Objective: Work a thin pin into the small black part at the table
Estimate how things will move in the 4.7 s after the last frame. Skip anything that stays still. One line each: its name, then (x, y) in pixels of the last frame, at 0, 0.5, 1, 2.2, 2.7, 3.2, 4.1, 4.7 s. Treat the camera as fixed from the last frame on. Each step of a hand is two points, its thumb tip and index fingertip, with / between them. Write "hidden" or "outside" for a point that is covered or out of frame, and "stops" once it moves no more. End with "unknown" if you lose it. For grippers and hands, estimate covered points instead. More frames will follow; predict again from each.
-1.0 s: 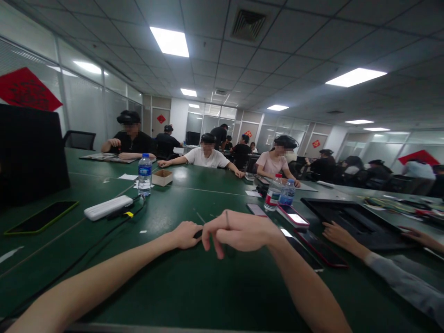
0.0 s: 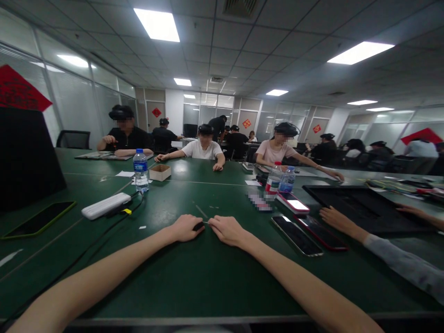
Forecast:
thin metal pin: (206, 222) (207, 224) (207, 225) (204, 223) (180, 263) (207, 222) stops
right hand: (212, 226)/(210, 224) (210, 225)/(215, 227) (210, 225)/(217, 230) (208, 224)/(214, 226) (191, 257)/(195, 252) (211, 222)/(216, 224) (209, 224)/(213, 226) (209, 224)/(212, 225)

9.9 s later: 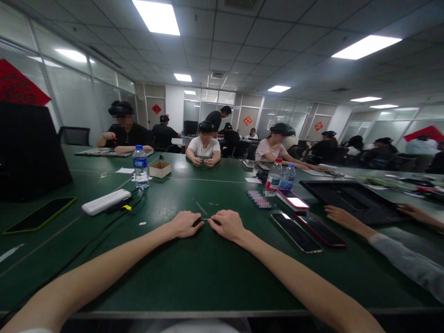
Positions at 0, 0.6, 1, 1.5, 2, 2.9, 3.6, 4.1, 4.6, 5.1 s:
thin metal pin: (205, 219) (203, 223) (206, 218) (205, 218) (205, 220) (184, 256) (206, 220) stops
right hand: (211, 220)/(212, 221) (205, 226)/(208, 226) (210, 219)/(214, 220) (208, 220)/(213, 221) (208, 221)/(213, 222) (194, 254)/(199, 250) (209, 222)/(214, 225) stops

